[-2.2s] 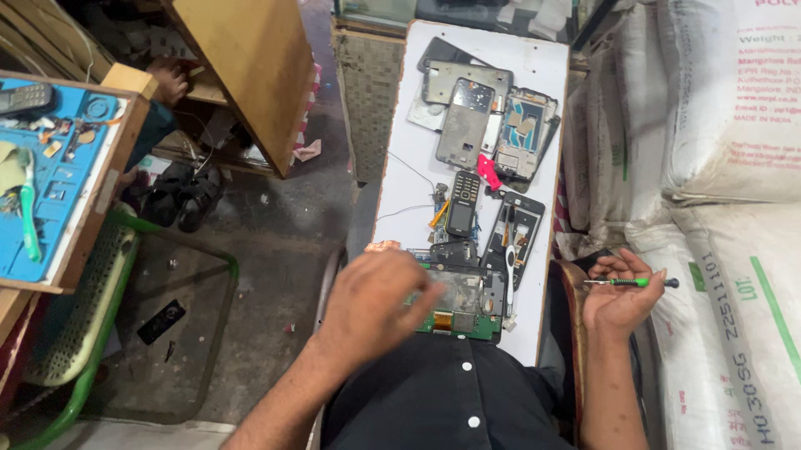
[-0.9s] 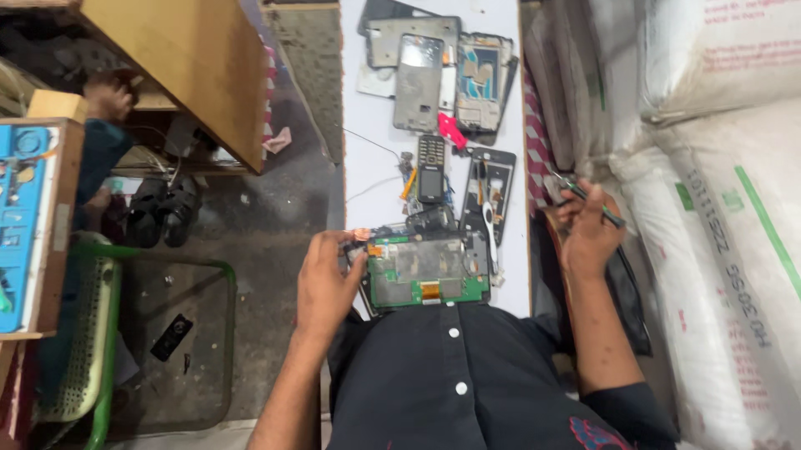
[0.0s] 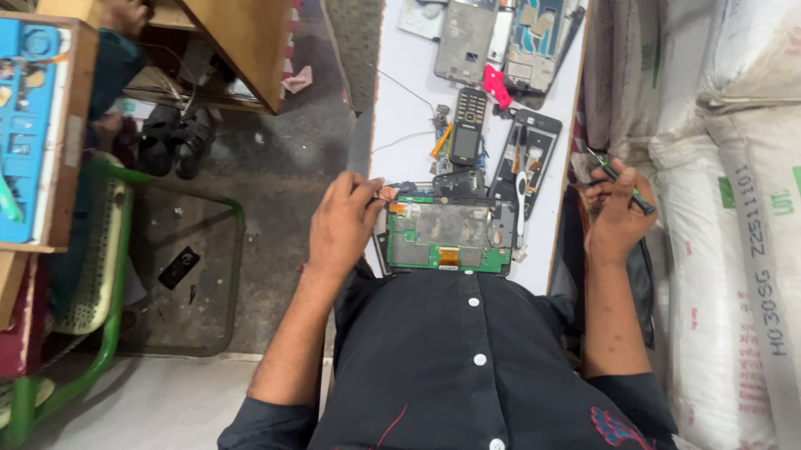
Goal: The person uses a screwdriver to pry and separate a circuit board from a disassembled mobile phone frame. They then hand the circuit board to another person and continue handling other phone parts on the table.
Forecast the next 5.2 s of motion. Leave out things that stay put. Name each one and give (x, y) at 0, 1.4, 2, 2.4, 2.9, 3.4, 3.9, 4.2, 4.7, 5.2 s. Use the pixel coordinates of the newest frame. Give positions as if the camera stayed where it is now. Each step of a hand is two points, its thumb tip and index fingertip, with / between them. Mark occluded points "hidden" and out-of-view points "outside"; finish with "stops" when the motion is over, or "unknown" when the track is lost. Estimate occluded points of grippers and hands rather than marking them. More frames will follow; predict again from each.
green and black screwdriver: (621, 181) (622, 189) (623, 194) (624, 193) (624, 194) (621, 187) (622, 189) (622, 190) (601, 230) (535, 239)
crumpled copper foil strip: (386, 194) (429, 107) (438, 100) stops
left hand: (383, 204)/(379, 181) (415, 114)/(422, 105) (408, 136)/(413, 123) (391, 243)/(374, 196) (395, 284)/(415, 196) (402, 281)/(417, 191) (400, 286)/(413, 192) (400, 286)/(407, 187) (382, 251)/(372, 207) (395, 262)/(384, 216)
right hand: (627, 172)/(614, 163) (626, 177)/(610, 169) (628, 180)/(611, 171) (624, 182)/(615, 170) (612, 184)/(612, 170) (610, 177)/(607, 166) (612, 178)/(607, 168) (610, 179)/(606, 169) (584, 224)/(587, 203) (505, 242)/(505, 224)

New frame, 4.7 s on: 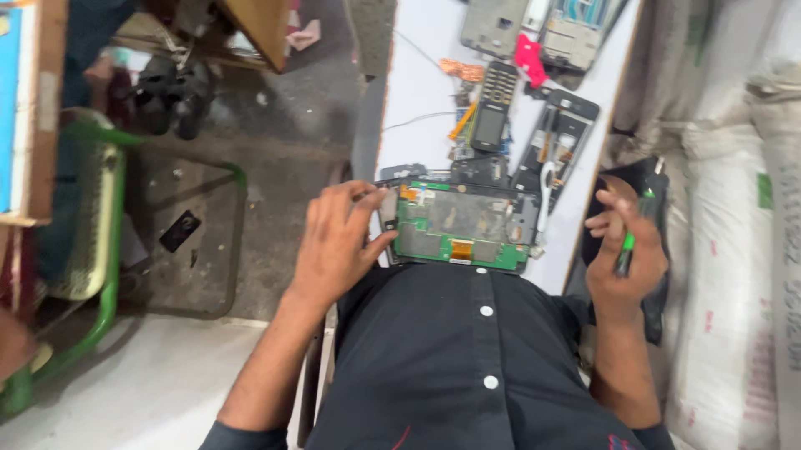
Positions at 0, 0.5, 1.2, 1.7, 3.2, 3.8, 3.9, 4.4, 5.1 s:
green and black screwdriver: (632, 231) (557, 237) (535, 247) (525, 242) (558, 258) (563, 269) (563, 269) (578, 261) (582, 254)
left hand: (390, 238)/(381, 191) (403, 250)/(394, 200) (396, 266)/(396, 203) (398, 259)/(399, 196) (397, 264)/(395, 203) (398, 269)/(395, 206) (399, 270)/(396, 207) (401, 267)/(403, 202) (407, 255)/(400, 187)
right hand: (614, 223)/(620, 200) (523, 237)/(526, 220) (497, 279)/(502, 241) (496, 271)/(496, 240) (519, 277)/(530, 257) (518, 282)/(539, 266) (519, 280)/(538, 267) (521, 279)/(547, 258) (522, 263)/(550, 250)

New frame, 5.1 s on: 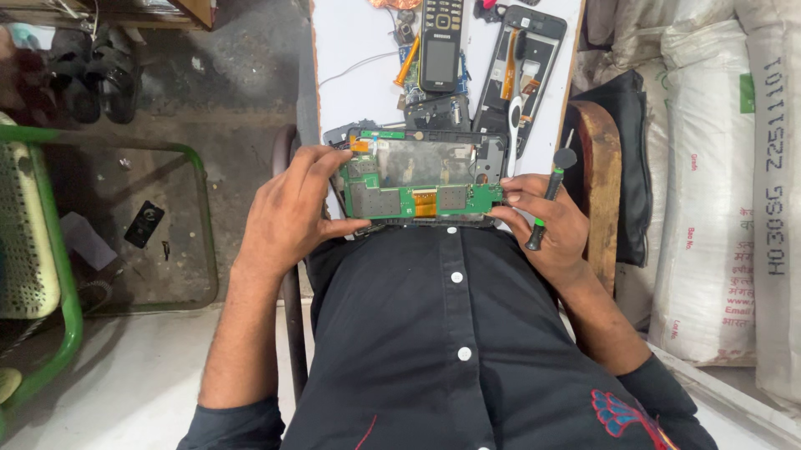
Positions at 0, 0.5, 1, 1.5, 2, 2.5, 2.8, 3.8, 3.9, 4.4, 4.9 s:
green and black screwdriver: (551, 194) (534, 192) (463, 182) (443, 178) (439, 176) (434, 174) (431, 178) (442, 179) (439, 178) (438, 176) (461, 171)
right hand: (490, 213)/(517, 194) (478, 220)/(499, 195) (435, 205)/(434, 192) (431, 202)/(419, 195) (428, 197)/(421, 190) (424, 202)/(416, 191) (418, 205)/(413, 193) (429, 197)/(423, 189) (431, 201)/(423, 193) (447, 203)/(423, 191) (440, 186)/(432, 176)

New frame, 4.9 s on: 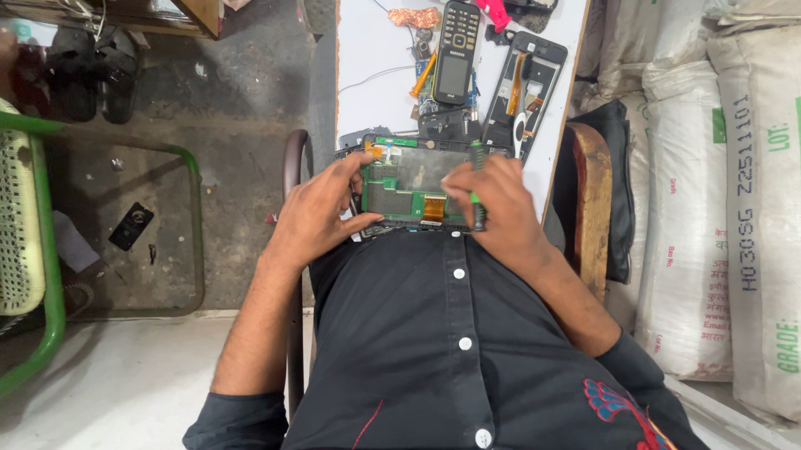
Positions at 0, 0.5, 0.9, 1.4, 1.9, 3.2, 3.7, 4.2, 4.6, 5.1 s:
green and black screwdriver: (477, 181) (487, 190) (484, 204) (485, 200) (491, 176) (482, 198) (558, 184) (514, 179) (415, 150) (388, 144)
green L-shaped circuit board: (421, 205) (420, 207) (418, 212) (412, 210) (420, 193) (419, 207) (404, 208) (397, 213) (397, 215) (400, 220)
black tablet frame with metal plate and orange flex cables: (432, 181) (433, 184) (437, 182) (427, 176) (426, 164) stops
left hand: (379, 221)/(371, 151) (377, 223)/(368, 157) (376, 224)/(368, 156) (376, 220)/(364, 151) (376, 214)/(368, 132) (375, 230)/(363, 143) (355, 216)/(352, 138) (338, 173)/(340, 144) (340, 176)/(342, 150) (343, 180)/(346, 154)
right hand: (455, 194)/(450, 184) (460, 215)/(465, 196) (456, 212)/(458, 200) (456, 202)/(462, 190) (458, 189)/(465, 175) (453, 238)/(464, 213) (531, 186)/(528, 168) (485, 189)/(482, 168) (391, 184)/(379, 147) (380, 166)/(367, 158)

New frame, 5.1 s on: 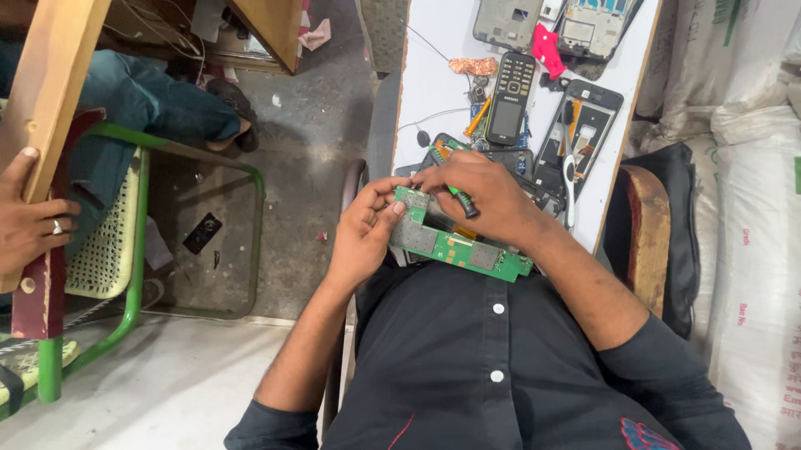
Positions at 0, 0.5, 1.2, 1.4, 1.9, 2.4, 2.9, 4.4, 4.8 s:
green and black screwdriver: (449, 176) (449, 172) (538, 177) (593, 201) (704, 197) (748, 238) (721, 221) (722, 206) (725, 209)
green L-shaped circuit board: (453, 249) (454, 253) (439, 239) (452, 214) (360, 97) (260, 99) (258, 99) (231, 44) outside
left hand: (401, 207)/(406, 182) (409, 209)/(410, 184) (375, 196)/(371, 165) (382, 180)/(371, 146) (288, 135)/(279, 125) (228, 172)/(218, 168) (264, 176)/(255, 170) (291, 172)/(288, 141) (256, 156)/(221, 126)
right hand: (439, 197)/(428, 188) (428, 198)/(424, 184) (511, 179)/(496, 166) (552, 209)/(553, 192) (675, 180)/(676, 172) (722, 197)/(716, 193) (724, 195)/(705, 194) (721, 191)/(700, 193) (720, 189)/(704, 190)

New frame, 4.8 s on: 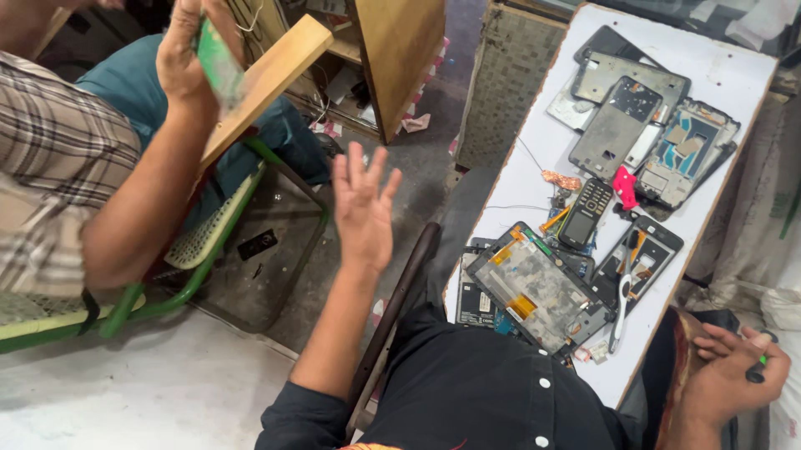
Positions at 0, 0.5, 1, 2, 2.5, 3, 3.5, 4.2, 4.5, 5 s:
green and black screwdriver: (760, 361) (757, 356) (744, 352) (736, 353) (711, 311) (761, 278) (784, 143) (771, 145) outside outside
white work board loaded with phone parts: (597, 200) (597, 200) (597, 200) (597, 200) (597, 200) (597, 200) (597, 200) (600, 208) (630, 224) (686, 258)
left hand: (371, 178)/(346, 150) (463, 241)/(460, 232) (498, 258)/(501, 229) (482, 245)/(469, 214) (439, 236)/(451, 248) (432, 266)/(431, 286) (430, 283)/(434, 293) (432, 281)/(433, 283) (442, 281)/(441, 281) (482, 270)/(488, 271)
right hand: (756, 340)/(740, 338) (759, 338)/(736, 335) (741, 333)/(729, 328) (724, 342)/(717, 336) (702, 293)/(698, 281) (744, 262)/(744, 247) (773, 123)/(755, 127) (755, 123)/(739, 126) outside/(787, 166) outside

